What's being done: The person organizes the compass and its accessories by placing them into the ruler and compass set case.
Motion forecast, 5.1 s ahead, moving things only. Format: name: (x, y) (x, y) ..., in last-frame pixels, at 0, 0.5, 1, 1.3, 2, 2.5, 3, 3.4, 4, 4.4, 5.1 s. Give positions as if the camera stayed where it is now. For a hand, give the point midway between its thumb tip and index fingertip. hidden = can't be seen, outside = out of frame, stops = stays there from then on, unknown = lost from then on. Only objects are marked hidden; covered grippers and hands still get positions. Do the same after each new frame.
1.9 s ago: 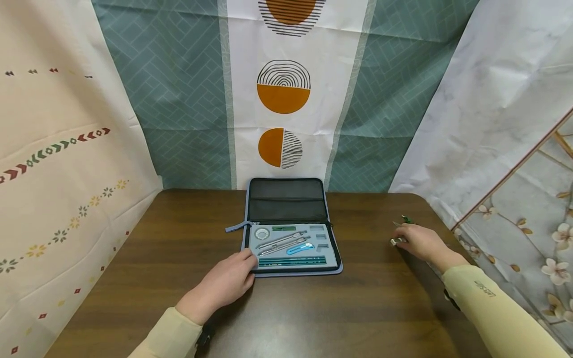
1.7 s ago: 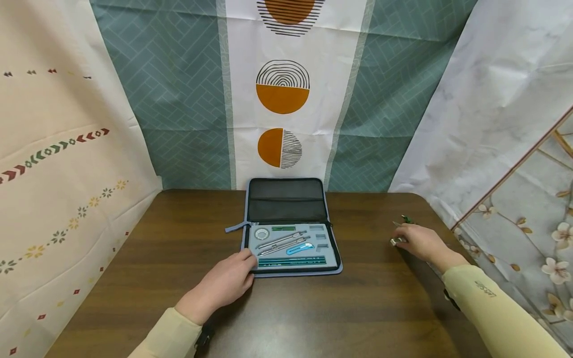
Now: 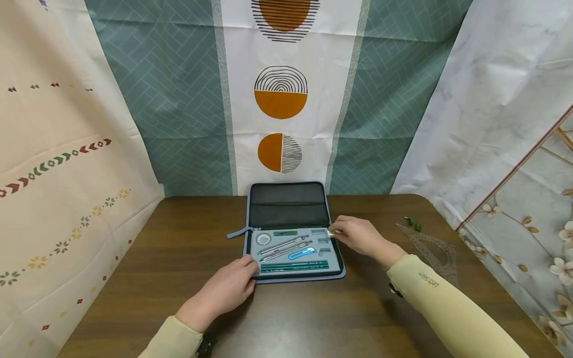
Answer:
small white eraser: (331, 233) (321, 232) stops
right hand: (330, 235) (320, 234) (316, 232) (315, 233) (317, 235) (318, 236) (337, 226) (376, 219) (408, 216) (415, 221) (408, 221)

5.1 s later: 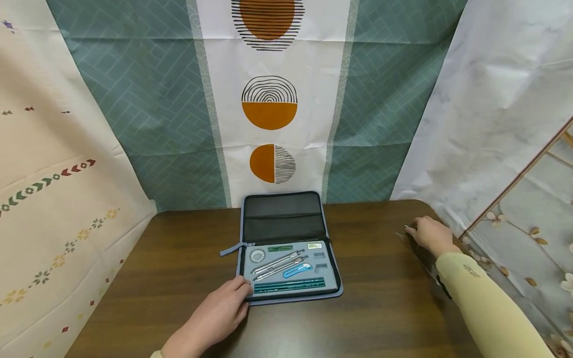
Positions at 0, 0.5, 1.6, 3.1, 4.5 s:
green angled compass attachment: (409, 230) (408, 229) (399, 229) (327, 255) (318, 267)
right hand: (408, 230) (407, 233) (397, 228) (327, 255) (320, 268)

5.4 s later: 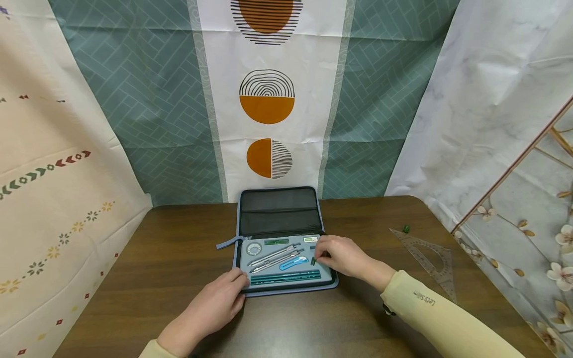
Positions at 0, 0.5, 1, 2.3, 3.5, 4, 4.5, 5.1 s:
small green pencil sharpener: (406, 229) (406, 229) (406, 229) (406, 229) (406, 229) (404, 228) (404, 227) (392, 222)
right hand: (315, 262) (315, 262) (318, 256) (400, 228) (413, 236) (404, 230) stops

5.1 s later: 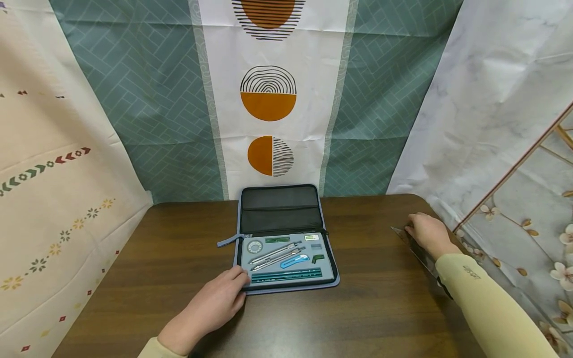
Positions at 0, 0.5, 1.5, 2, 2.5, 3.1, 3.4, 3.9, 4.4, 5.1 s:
small green pencil sharpener: (394, 221) (382, 216) (344, 230) (323, 237) (314, 246) stops
left hand: (245, 291) (245, 291) (244, 291) (244, 291) (244, 291) (243, 292) (244, 291) (244, 291) (243, 286) (227, 235)
right hand: (406, 228) (378, 217) (337, 224) (324, 241) (316, 249) (315, 250) (315, 250) (315, 249) (335, 243) (361, 246)

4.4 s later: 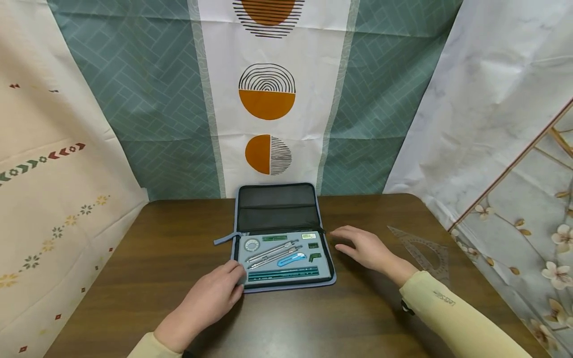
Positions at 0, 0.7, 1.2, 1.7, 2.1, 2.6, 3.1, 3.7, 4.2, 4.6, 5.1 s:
clear plastic set square: (427, 254) (427, 254) (427, 254) (427, 254) (427, 254) (425, 257) (425, 256) (425, 252) (425, 252) (420, 252) (414, 260)
left hand: (241, 284) (225, 234) (227, 222) (227, 213) (230, 212) (233, 216) (234, 219) stops
right hand: (332, 241) (358, 245) (375, 249) (387, 251) (402, 254) (422, 255) (434, 257) (441, 266) (441, 266) (440, 263) (438, 263)

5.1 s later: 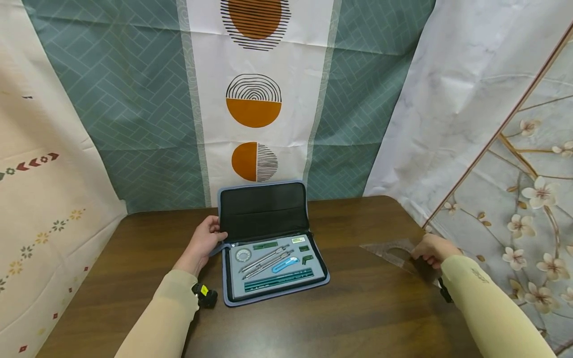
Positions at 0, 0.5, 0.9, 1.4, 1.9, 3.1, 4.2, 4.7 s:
clear plastic set square: (398, 254) (385, 247) (373, 242) (337, 219) (300, 207) (270, 197) (268, 211) hidden

